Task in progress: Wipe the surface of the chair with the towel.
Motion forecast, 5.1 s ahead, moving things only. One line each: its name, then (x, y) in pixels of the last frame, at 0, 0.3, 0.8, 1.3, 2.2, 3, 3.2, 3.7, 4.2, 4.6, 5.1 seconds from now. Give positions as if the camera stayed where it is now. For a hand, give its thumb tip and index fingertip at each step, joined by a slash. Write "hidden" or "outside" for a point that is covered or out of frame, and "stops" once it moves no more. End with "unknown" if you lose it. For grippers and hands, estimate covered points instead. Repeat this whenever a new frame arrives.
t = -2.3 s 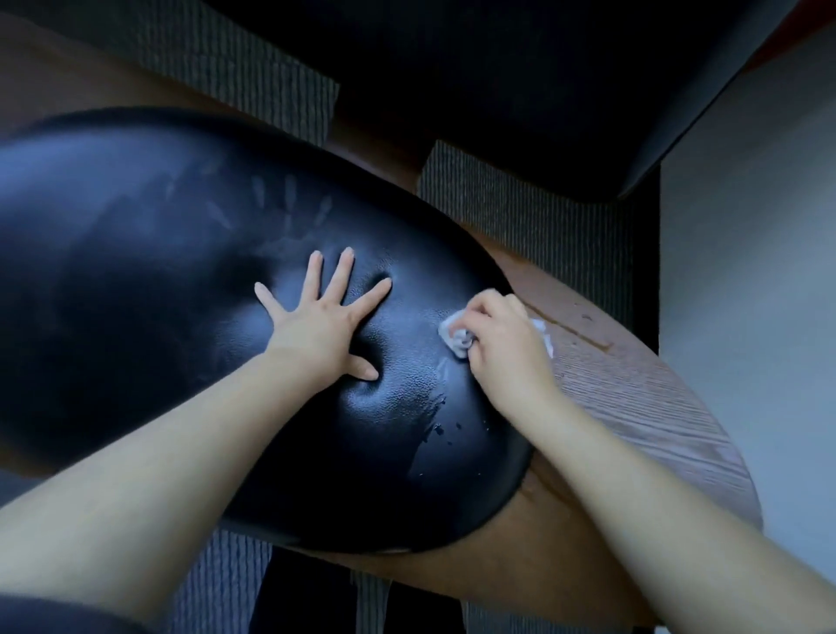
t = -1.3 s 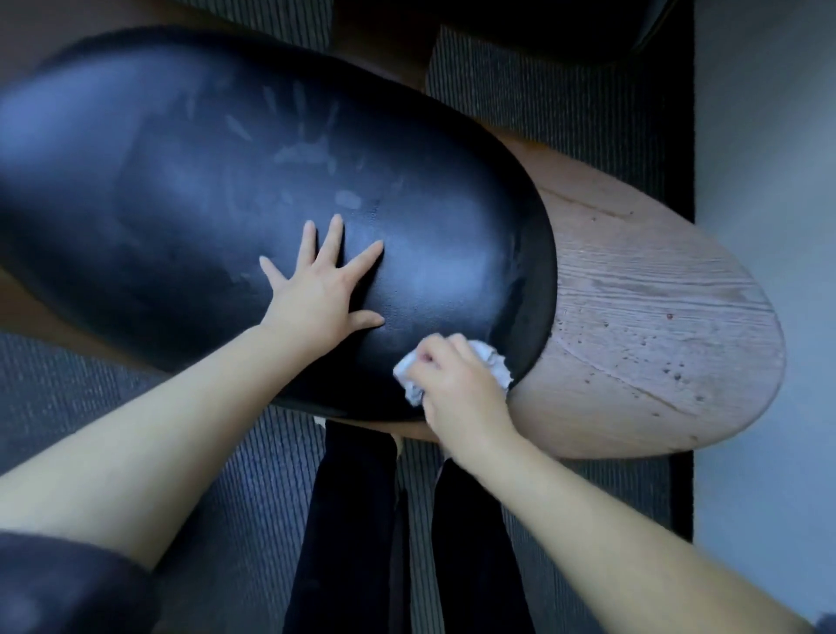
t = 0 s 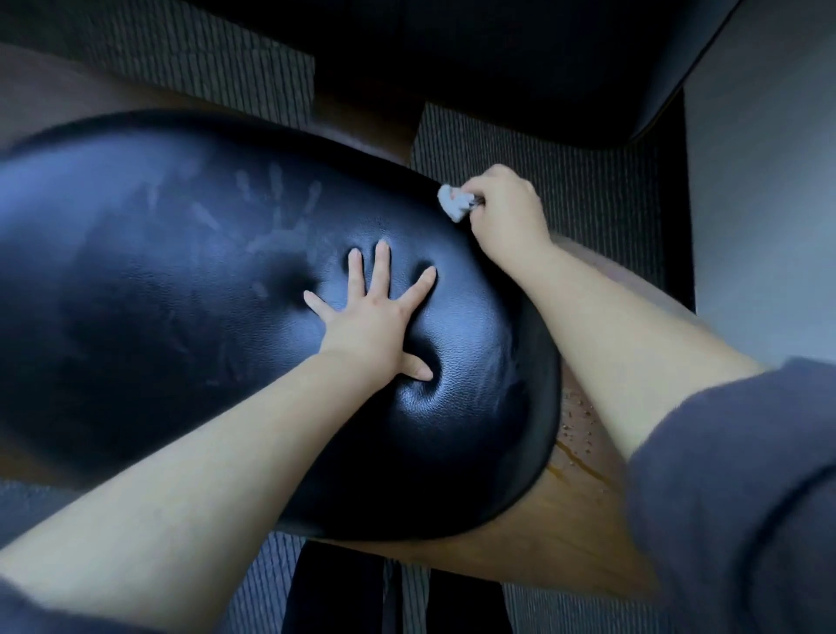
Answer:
small white cleaning towel: (460, 203) (493, 236) (515, 324) (483, 450) (415, 546) (396, 501) (465, 504) (557, 355) (568, 288) (459, 165) (469, 192)
left hand: (430, 375)/(429, 264) (430, 373)/(427, 263) (429, 371)/(429, 263) (431, 373)/(431, 262) (374, 417)/(366, 329) (290, 475)/(247, 415) (293, 477)/(247, 419) (361, 453)/(316, 385) (435, 406)/(396, 326) (449, 315)/(400, 222) (448, 318)/(397, 226)
right hand: (482, 203)/(461, 216) (510, 241)/(488, 250) (538, 343)/(514, 343) (504, 470)/(479, 469) (430, 573)/(400, 561) (382, 550)/(401, 545) (452, 559)/(462, 551) (573, 379)/(554, 360) (588, 289)/(564, 294) (469, 157)/(456, 173) (498, 196)/(475, 205)

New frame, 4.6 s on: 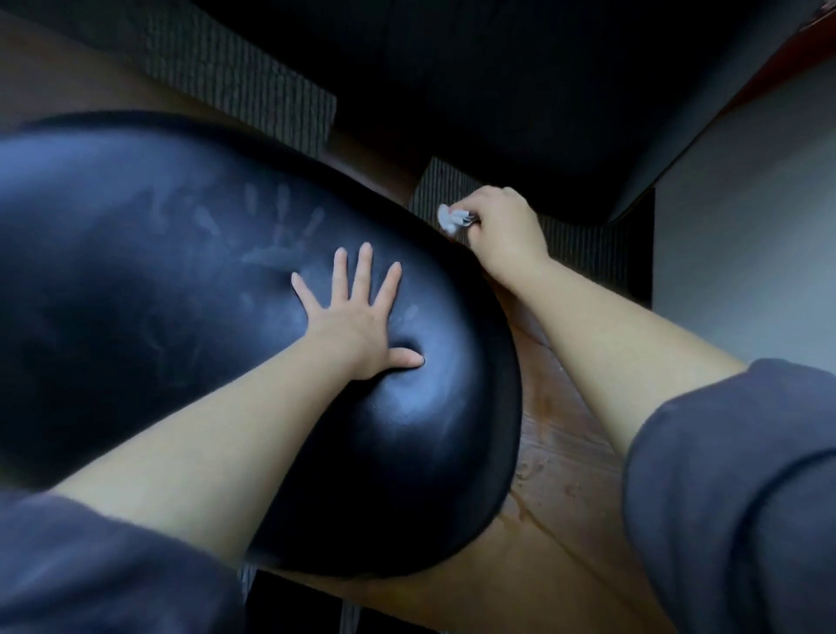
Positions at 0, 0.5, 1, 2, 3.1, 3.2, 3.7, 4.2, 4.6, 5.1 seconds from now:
small white cleaning towel: (456, 218) (460, 243) (537, 313) (564, 350) (548, 542) (564, 528) (417, 599) (333, 586) (282, 603) (502, 599)
left hand: (426, 353)/(393, 259) (424, 355)/(390, 262) (425, 355)/(390, 262) (424, 352)/(393, 261) (367, 499)/(344, 409) (353, 505)/(338, 414) (299, 523)/(281, 434) (226, 534)/(215, 449) (224, 518)/(215, 445) (317, 548)/(291, 465)
right hand: (466, 213)/(452, 225) (487, 251)/(464, 255) (540, 318)/(516, 316) (547, 366)/(536, 367) (540, 568)/(527, 557) (548, 548)/(532, 534) (420, 619)/(396, 617) (352, 607)/(316, 593) (294, 623)/(287, 610) (498, 615)/(488, 606)

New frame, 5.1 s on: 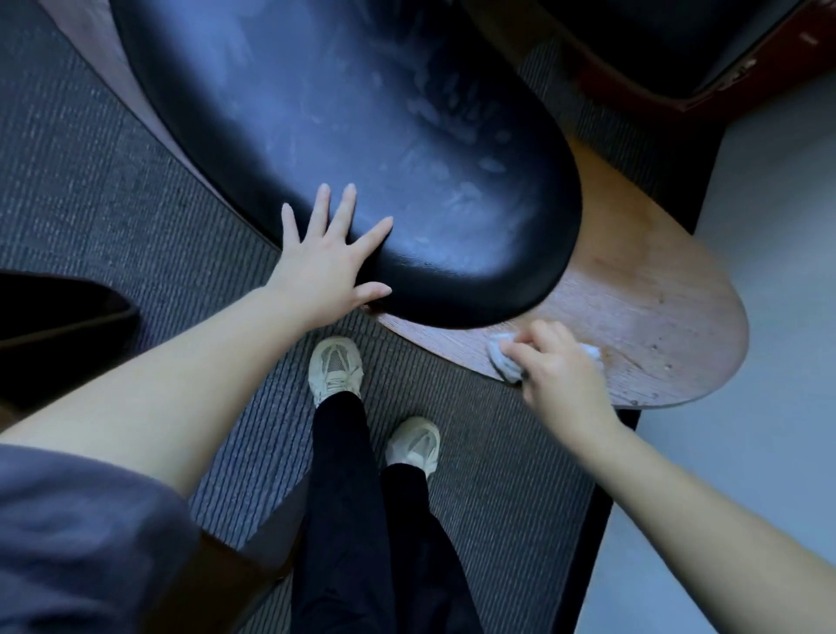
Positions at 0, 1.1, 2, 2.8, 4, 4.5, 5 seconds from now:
small white cleaning towel: (533, 357) (619, 275) (630, 178) (605, 155) (643, 246) (684, 283) (705, 292)
left hand: (390, 282)/(385, 211) (489, 273)/(474, 210) (561, 242)/(504, 163) (561, 244)/(505, 163) (547, 271)/(513, 200) (533, 282)/(505, 214) (530, 287)/(506, 215)
right hand: (528, 365)/(517, 367) (603, 287)/(596, 290) (613, 197)/(598, 197) (594, 158)/(580, 158) (638, 276)/(606, 253) (697, 326)/(650, 302) (720, 330)/(672, 313)

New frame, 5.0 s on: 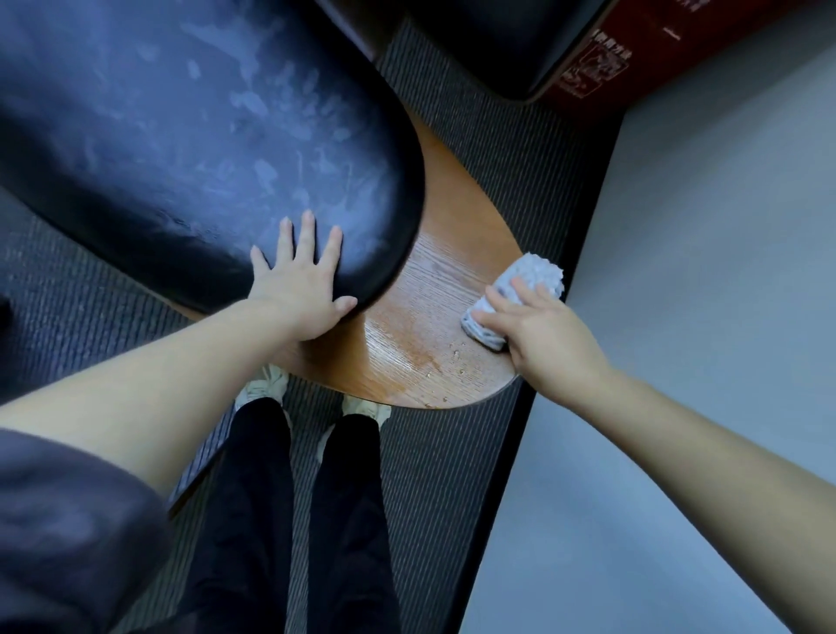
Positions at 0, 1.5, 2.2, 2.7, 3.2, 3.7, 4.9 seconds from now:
small white cleaning towel: (513, 299) (491, 371) (373, 357) (414, 355) (421, 317) (491, 317) (448, 231)
left hand: (356, 293)/(334, 221) (344, 295)/(332, 228) (326, 295)/(330, 233) (312, 298)/(328, 238) (283, 305)/(284, 228) (357, 298)/(355, 223) (382, 259)/(348, 174)
right hand: (522, 336)/(487, 319) (504, 414)/(468, 398) (376, 402)/(356, 385) (408, 398)/(390, 374) (404, 357)/(389, 334) (486, 353)/(463, 336) (457, 266)/(430, 266)

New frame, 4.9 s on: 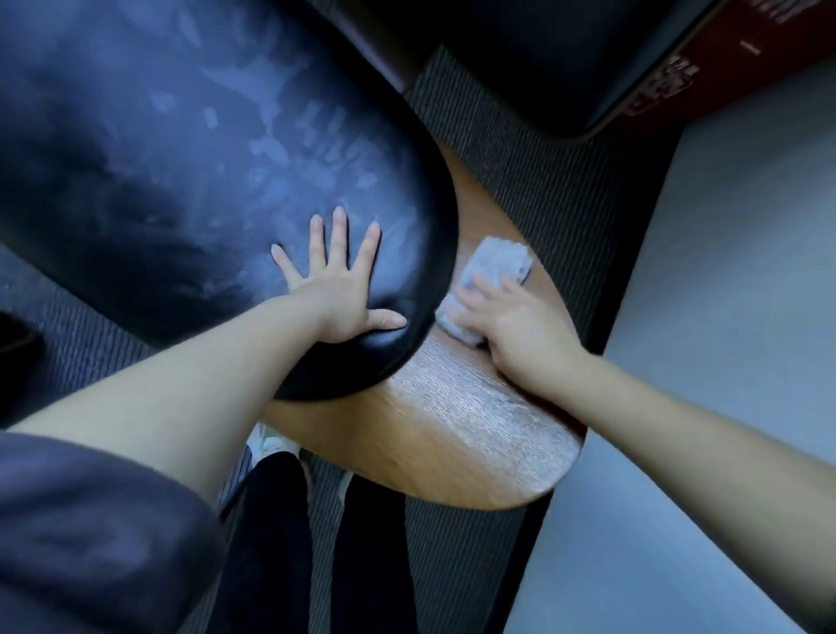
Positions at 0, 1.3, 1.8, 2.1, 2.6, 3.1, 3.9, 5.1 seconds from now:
small white cleaning towel: (485, 286) (340, 415) (355, 413) (284, 410) (363, 416) (458, 344) (502, 309) (536, 359)
left hand: (409, 318)/(373, 223) (226, 359)/(243, 295) (202, 352)/(224, 286) (133, 329)/(149, 258) (171, 347)/(180, 270) (283, 379)/(301, 303) (376, 360)/(379, 278) (367, 365)/(369, 300)
right hand: (494, 329)/(462, 323) (309, 456)/(314, 437) (338, 438)/(330, 421) (282, 442)/(257, 416) (363, 446)/(350, 438) (451, 362)/(441, 355) (500, 332)/(493, 336) (535, 376)/(518, 377)

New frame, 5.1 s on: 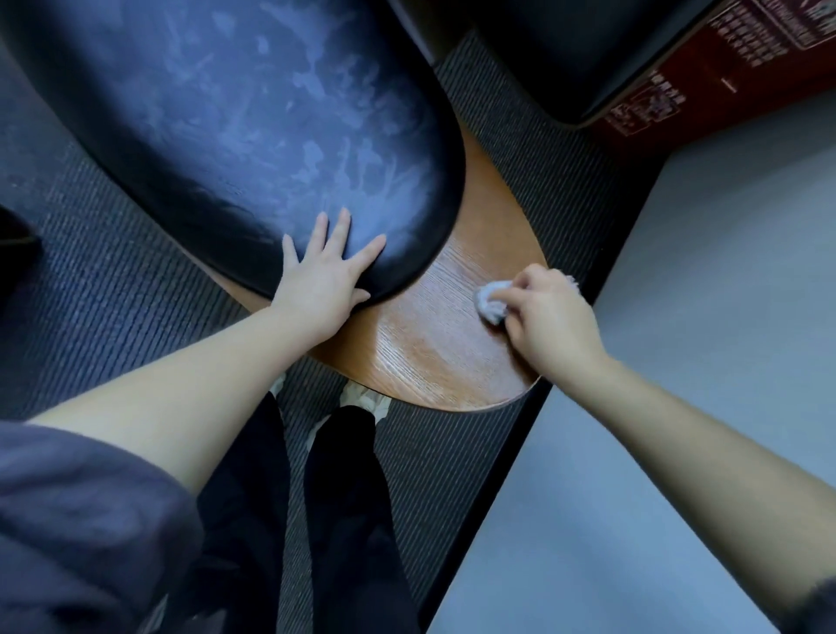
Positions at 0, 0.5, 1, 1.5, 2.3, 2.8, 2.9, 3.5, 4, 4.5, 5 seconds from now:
small white cleaning towel: (516, 298) (455, 387) (402, 351) (471, 303) (478, 140) (516, 213) (522, 252) (412, 342) (318, 295) (277, 313) (271, 303)
left hand: (368, 286)/(378, 229) (302, 307)/(354, 258) (283, 299)/(344, 260) (338, 308)/(368, 249) (397, 257)/(395, 164) (400, 254)/(397, 161) (402, 251)/(395, 161) (309, 330)/(323, 263) (297, 361)/(297, 305) (201, 263)/(209, 295) (213, 332)/(240, 206)
right hand: (513, 312)/(498, 313) (441, 420)/(433, 421) (392, 376)/(383, 370) (469, 322)/(453, 317) (486, 147)/(474, 141) (516, 227)/(495, 226) (523, 264)/(501, 265) (433, 355)/(407, 345) (340, 313)/(321, 289) (358, 295)/(333, 279) (261, 322)/(384, 225)

